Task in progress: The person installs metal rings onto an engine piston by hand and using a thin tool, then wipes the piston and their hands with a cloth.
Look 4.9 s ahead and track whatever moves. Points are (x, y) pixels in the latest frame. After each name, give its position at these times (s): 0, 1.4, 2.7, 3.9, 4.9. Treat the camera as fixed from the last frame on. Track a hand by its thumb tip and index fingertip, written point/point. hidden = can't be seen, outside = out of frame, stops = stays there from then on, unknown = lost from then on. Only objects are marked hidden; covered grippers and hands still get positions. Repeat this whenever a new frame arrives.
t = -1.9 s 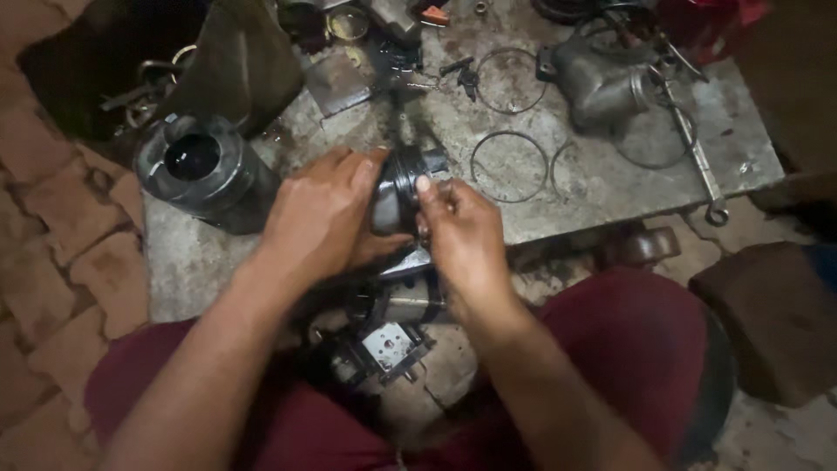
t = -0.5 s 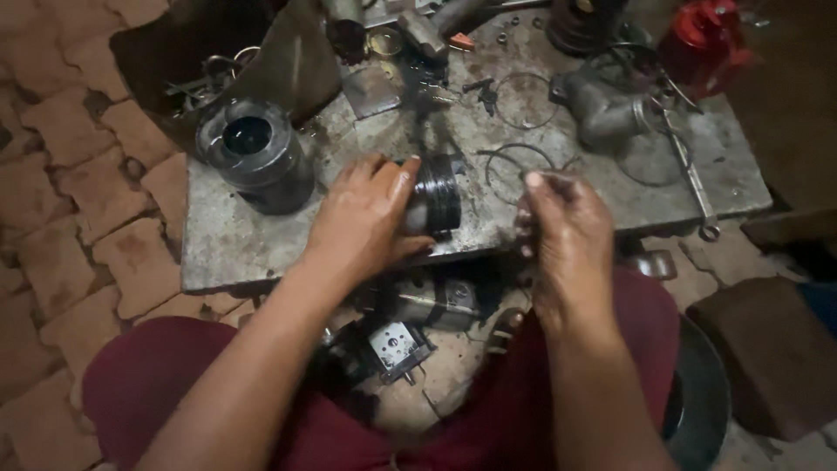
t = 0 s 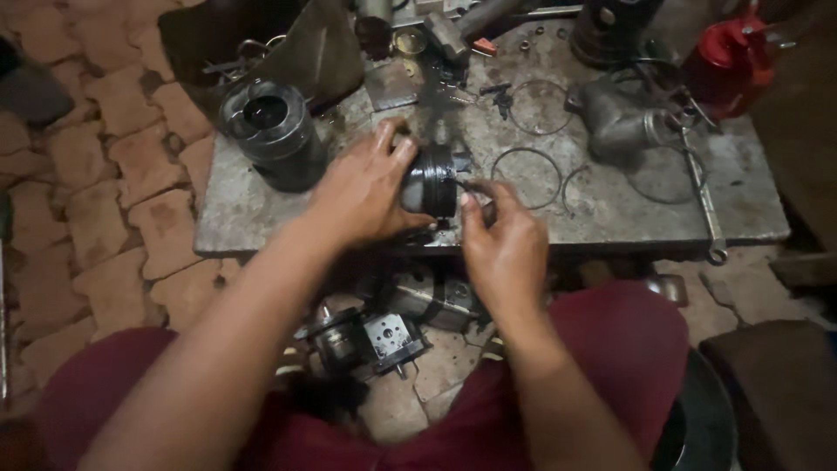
dark grooved engine piston: (424, 182) (429, 182) (430, 172) (430, 165) (427, 160)
left hand: (427, 222)/(412, 143) (431, 220)/(413, 145) (428, 219)/(418, 134) (436, 210)/(419, 125) (434, 199)/(418, 120)
right hand: (467, 197)/(476, 183) (439, 199)/(448, 184) (448, 206)/(455, 187) (454, 201)/(463, 182) (446, 182)/(450, 164)

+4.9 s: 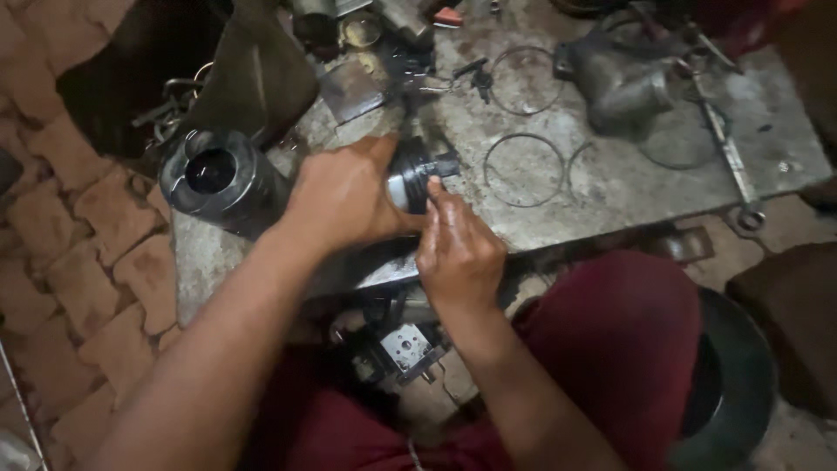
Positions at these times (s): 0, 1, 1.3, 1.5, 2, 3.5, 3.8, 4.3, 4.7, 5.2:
dark grooved engine piston: (407, 178) (409, 230) (407, 226) (410, 229) (409, 222) stops
curved piston ring piece: hidden (451, 250) (453, 255) (454, 264) (476, 265) (450, 238) (451, 246) (445, 235) (440, 229) (446, 238)
left hand: (425, 223)/(386, 131) (429, 286)/(387, 179) (429, 285)/(386, 180) (427, 283)/(389, 179) (422, 275)/(381, 189) (427, 263)/(390, 167) (426, 271)/(390, 170) (437, 253)/(390, 173) (429, 266)/(391, 171) (427, 267)/(388, 175)
right hand: (434, 204)/(434, 183) (457, 273)/(450, 290) (455, 286)/(453, 288) (456, 287)/(451, 295) (500, 293)/(503, 264) (454, 281)/(457, 251) (462, 290)/(457, 256) (453, 277)/(453, 249) (444, 266)/(444, 239) (437, 256)/(439, 220)

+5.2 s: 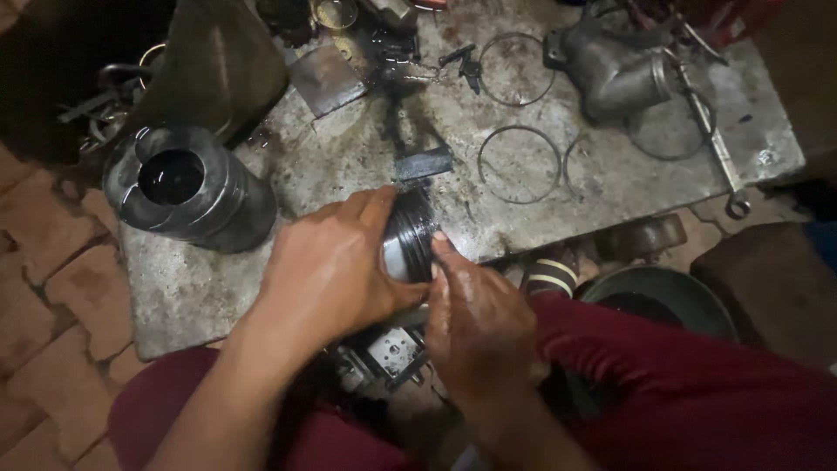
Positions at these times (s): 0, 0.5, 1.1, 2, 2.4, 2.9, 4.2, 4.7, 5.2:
curved piston ring piece: (444, 256) (449, 263) (446, 252) (447, 268) (449, 261) (444, 274) (440, 252) (460, 287) (446, 256)
right hand: (439, 278)/(441, 240) (464, 291)/(452, 284) (457, 277)/(445, 294) (460, 304)/(449, 310) (461, 293)/(452, 302) (455, 298)/(448, 322) (446, 268)/(431, 284) (468, 307)/(456, 327) (454, 282)/(442, 292)

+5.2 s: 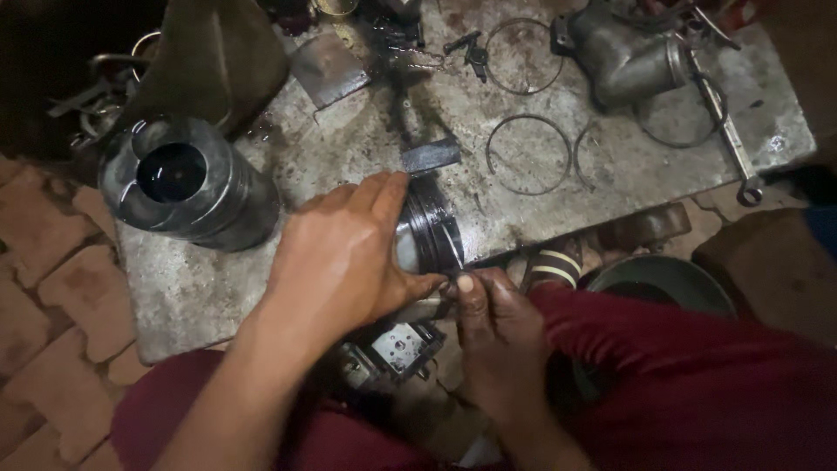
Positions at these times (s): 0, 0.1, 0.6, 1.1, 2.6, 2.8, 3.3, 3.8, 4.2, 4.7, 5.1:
dark grooved engine piston: (418, 229) (417, 228) (415, 245) (417, 226) (414, 225) stops
curved piston ring piece: (455, 254) (454, 251) (505, 252) (564, 252) (474, 215) (486, 202) (486, 225) (449, 236) (451, 253) (475, 230) (487, 198)
right hand: (464, 280)/(451, 290) (465, 277)/(453, 285) (444, 243)/(444, 264) (594, 290)/(585, 307) (504, 245)/(490, 239) (510, 234)/(499, 233) (506, 258)/(499, 243) (463, 280)/(460, 235) (459, 294)/(459, 240) (487, 260)/(491, 238) (502, 243)/(501, 208)

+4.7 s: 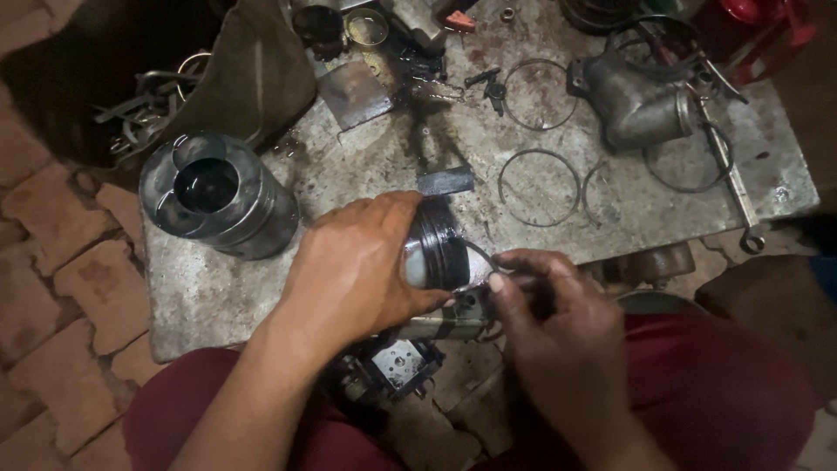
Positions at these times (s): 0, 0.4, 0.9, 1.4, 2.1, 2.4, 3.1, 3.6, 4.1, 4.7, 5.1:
dark grooved engine piston: (426, 245) (424, 244) (425, 224) (430, 226) (429, 236) stops
curved piston ring piece: (484, 255) (497, 227) (476, 190) (481, 210) (485, 207) (508, 191) (494, 202) (476, 224) (487, 209) (501, 201) (503, 217)
left hand: (444, 298)/(412, 195) (440, 297)/(412, 195) (436, 283)/(408, 195) (445, 271)/(421, 181) (442, 281)/(414, 190) (442, 288)/(412, 187) (443, 290)/(411, 185) (439, 280)/(416, 187) (445, 280)/(415, 186) (442, 280)/(419, 186) (439, 276)/(416, 186)
right hand: (493, 284)/(498, 264) (507, 270)/(509, 238) (517, 193)/(487, 167) (490, 223)/(486, 200) (499, 216)/(498, 194) (527, 230)/(526, 212) (536, 258)/(529, 216) (474, 236)/(472, 210) (485, 221)/(484, 203) (495, 209)/(486, 207) (496, 228)/(493, 228)

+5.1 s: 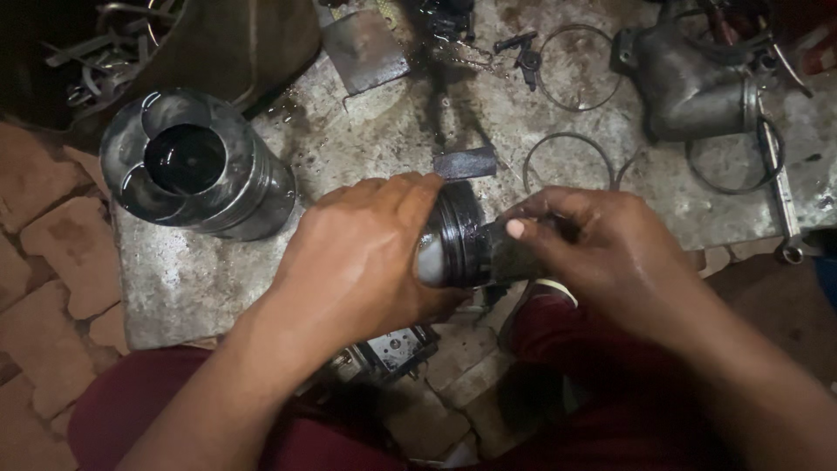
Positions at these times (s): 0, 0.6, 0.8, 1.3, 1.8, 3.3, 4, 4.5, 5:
curved piston ring piece: (526, 218) (500, 239) (506, 217) (538, 260) (509, 283) hidden (584, 172) (518, 136) (476, 102)
left hand: (449, 283)/(431, 178) (449, 288)/(432, 178) (457, 282)/(436, 189) (459, 290)/(433, 189) (456, 289)/(433, 178) (462, 289)/(432, 183) (457, 289)/(434, 181) (458, 284)/(434, 178) (429, 275)/(427, 174)
right hand: (518, 232)/(511, 228) (523, 252)/(520, 247) (500, 234)/(473, 206) (534, 303)/(488, 231) (551, 304)/(507, 272) (541, 265)/(490, 198) (575, 226)/(575, 145) (538, 140)/(520, 129) (491, 104)/(487, 95)

